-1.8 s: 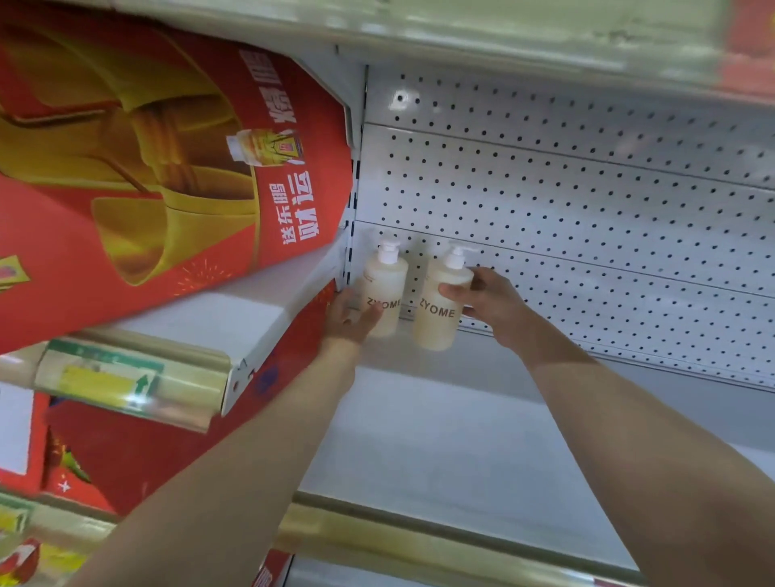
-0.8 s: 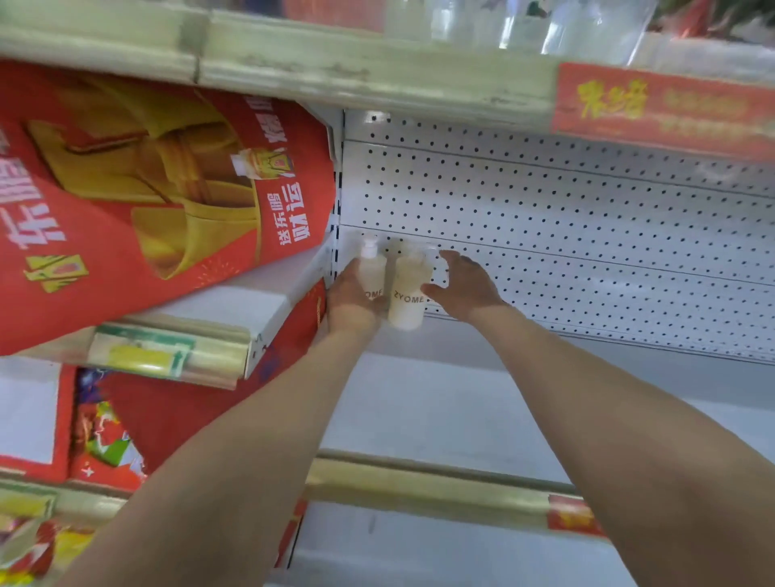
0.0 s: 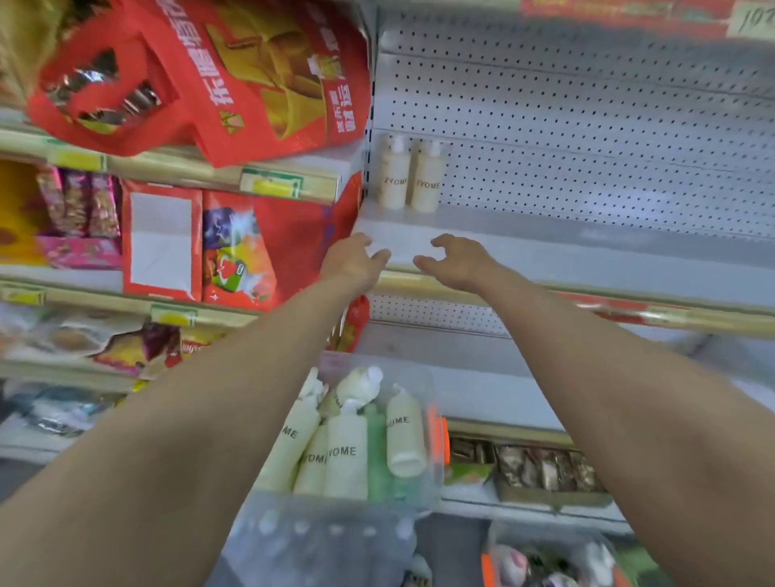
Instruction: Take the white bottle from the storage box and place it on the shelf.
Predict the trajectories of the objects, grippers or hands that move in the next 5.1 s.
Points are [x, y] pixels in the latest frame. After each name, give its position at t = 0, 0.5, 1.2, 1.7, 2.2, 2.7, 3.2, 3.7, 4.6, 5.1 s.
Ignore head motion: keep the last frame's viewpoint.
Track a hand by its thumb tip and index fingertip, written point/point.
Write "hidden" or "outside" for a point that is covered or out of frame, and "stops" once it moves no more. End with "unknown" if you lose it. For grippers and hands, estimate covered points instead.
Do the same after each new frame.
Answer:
white ZYOME pump bottle: [355, 391] [355, 391] [349, 381] [371, 350] [446, 316] [495, 224] [463, 162] [429, 168] [409, 154] [411, 145]
white ZYOME pump bottle: [289, 441] [289, 441] [300, 430] [308, 389] [377, 319] [415, 234] [401, 194] [394, 192] [391, 198] [397, 196]
left hand: [385, 248]/[367, 239] [318, 400]/[298, 395] [319, 444]/[280, 432] [329, 386]/[326, 395] [389, 307]/[386, 315] [412, 245]/[416, 249] [401, 209]/[398, 213] [394, 206]/[386, 209] [390, 209]/[382, 211] [397, 204]/[389, 206]
right hand: [413, 257]/[433, 241] [372, 387]/[395, 373] [341, 386]/[374, 377] [386, 338]/[396, 332] [461, 277]/[435, 296] [493, 209]/[476, 217] [459, 165]/[460, 173] [421, 180]/[426, 177] [390, 181]/[401, 168] [405, 164]/[406, 184]

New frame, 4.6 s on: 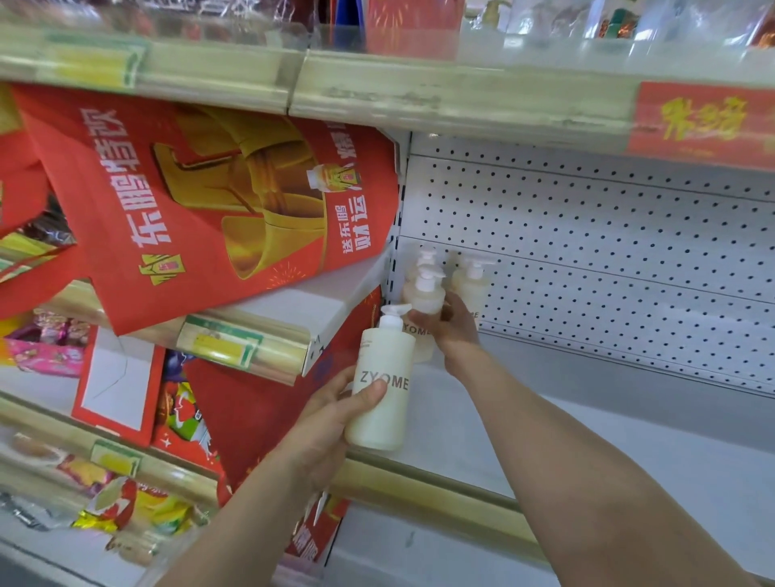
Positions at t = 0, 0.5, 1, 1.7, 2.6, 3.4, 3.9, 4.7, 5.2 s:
white ZYOME pump bottle: [421, 315] [419, 313] [419, 313] [415, 317] [420, 318] [431, 284] stops
white ZYOME pump bottle: [383, 385] [396, 378] [478, 373] [470, 325] [462, 311] stops
left hand: [387, 388]/[383, 371] [398, 380]/[395, 365] [490, 381]/[474, 361] [430, 287]/[408, 271] [445, 292]/[414, 257] [319, 426]/[297, 374] outside outside outside
right hand: [408, 314]/[426, 294] [428, 298]/[430, 318] [482, 352]/[479, 347] [466, 320]/[481, 296] [480, 301]/[510, 262] [413, 451]/[458, 408] outside outside outside

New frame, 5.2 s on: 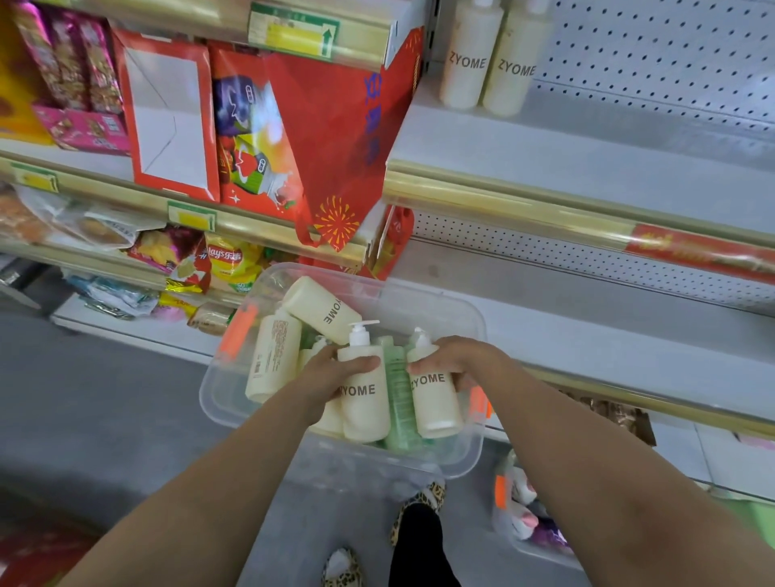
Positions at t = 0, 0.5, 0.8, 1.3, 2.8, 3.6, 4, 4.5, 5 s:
white ZYOME pump bottle: [434, 389] [434, 348] [477, 255] [548, 62] [471, 22] [468, 53] [463, 67] stops
white ZYOME pump bottle: [363, 390] [362, 342] [387, 257] [454, 92] [461, 103] [538, 57] [525, 70] [519, 72] [517, 72]
left hand: [377, 364]/[363, 350] [382, 301]/[378, 313] [415, 202]/[413, 222] [469, 66]/[477, 81] [471, 72]/[470, 84] [472, 33]/[444, 47] [473, 55]/[444, 31] [483, 56]/[452, 37] outside
right hand: [408, 374]/[427, 364] [427, 341]/[427, 325] [475, 244]/[468, 224] [545, 51]/[548, 38] [498, 38]/[494, 60] [549, 28]/[554, 24] [526, 56]/[538, 33] [519, 62]/[544, 39] outside

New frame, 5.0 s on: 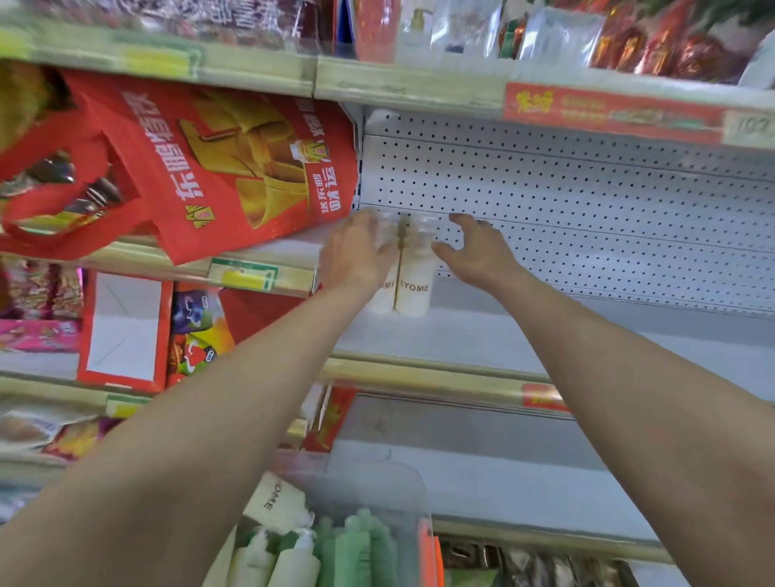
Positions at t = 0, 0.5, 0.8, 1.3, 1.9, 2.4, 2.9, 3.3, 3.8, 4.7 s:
white ZYOME pump bottle: [295, 565] [295, 565] [295, 565] [295, 565] outside [290, 579] [346, 455] [421, 357] [411, 292] [380, 289]
white ZYOME pump bottle: [222, 560] [222, 560] [222, 560] [222, 560] [211, 537] [208, 570] [279, 489] [341, 402] [355, 348] [348, 351]
left hand: [391, 241]/[378, 222] [319, 284]/[292, 260] [271, 417]/[248, 404] [233, 544]/[192, 539] [236, 549]/[189, 540] [215, 535]/[212, 554] [267, 471]/[307, 476] [344, 383]/[366, 392] [364, 342]/[369, 334] [346, 347]/[350, 342]
right hand: [435, 241]/[453, 215] [389, 290]/[413, 267] [358, 413]/[385, 393] [290, 541]/[305, 546] [254, 586]/[266, 580] [258, 575]/[279, 563] [320, 447]/[331, 440] [406, 343]/[412, 342] [399, 282]/[425, 271] [361, 290]/[396, 273]

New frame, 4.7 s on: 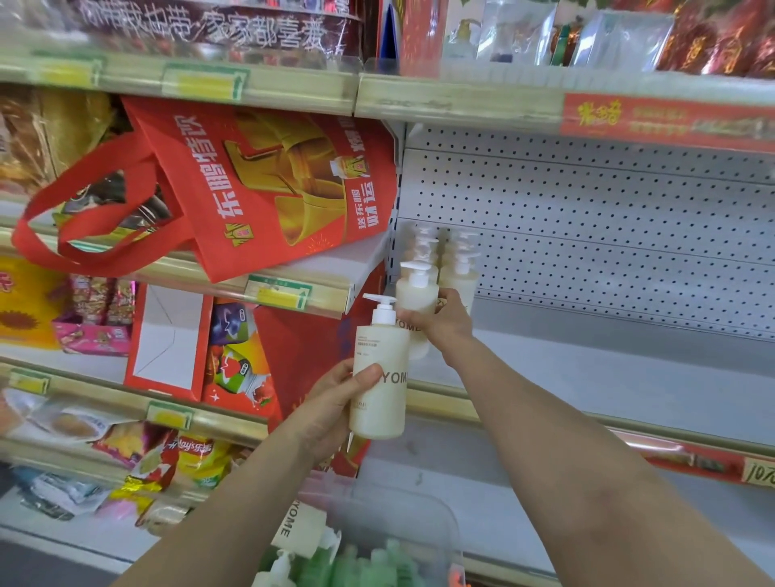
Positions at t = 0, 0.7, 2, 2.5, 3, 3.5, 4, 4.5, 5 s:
white ZYOME pump bottle: [380, 378] [435, 341] [456, 318] stops
white ZYOME pump bottle: [299, 529] [299, 529] [299, 529] [299, 529] [299, 529] [299, 529] [299, 529] [290, 522] [282, 551]
left hand: [378, 374]/[382, 366] [430, 328]/[443, 329] [429, 291]/[412, 276] [426, 275]/[404, 237] [352, 296]/[320, 259] [266, 471]/[244, 451] [273, 535]/[235, 515] [275, 496]/[256, 502] [268, 548]/[271, 559]
right hand: [396, 310]/[433, 292] [441, 319]/[435, 321] [448, 316]/[468, 293] [470, 279]/[492, 244] [404, 313]/[432, 278] [325, 490]/[346, 474] [295, 541]/[326, 520] [300, 527]/[307, 524] [286, 515]/[345, 509]

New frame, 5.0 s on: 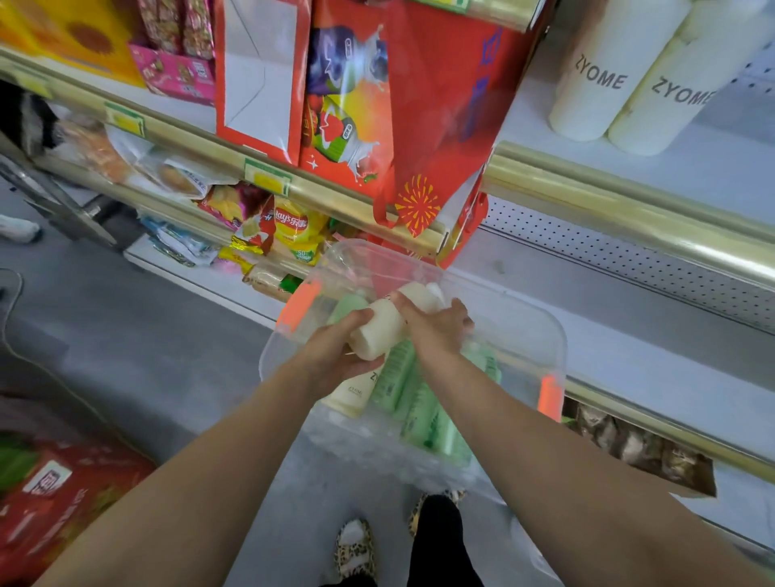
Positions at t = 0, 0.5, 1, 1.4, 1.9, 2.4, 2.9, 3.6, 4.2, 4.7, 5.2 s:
white ZYOME pump bottle: [394, 321] [439, 325] [469, 326] [468, 328] [533, 290] outside outside outside outside [750, 24] [743, 15]
white ZYOME pump bottle: [354, 389] [360, 371] [361, 372] [367, 374] [450, 305] [665, 145] [753, 67] outside outside outside outside
left hand: [375, 316]/[373, 326] [377, 349]/[355, 356] [387, 362]/[357, 358] [386, 394]/[376, 366] [470, 312]/[459, 282] [685, 151]/[649, 110] [773, 79]/[705, 63] outside outside/[756, 119] outside/[764, 111] outside/[760, 114]
right hand: [391, 292]/[444, 302] [427, 320]/[432, 305] [461, 324]/[459, 309] [464, 325]/[463, 301] [535, 280]/[523, 276] outside/[755, 154] outside outside outside [741, 28]/outside [746, 10]/[754, 25]

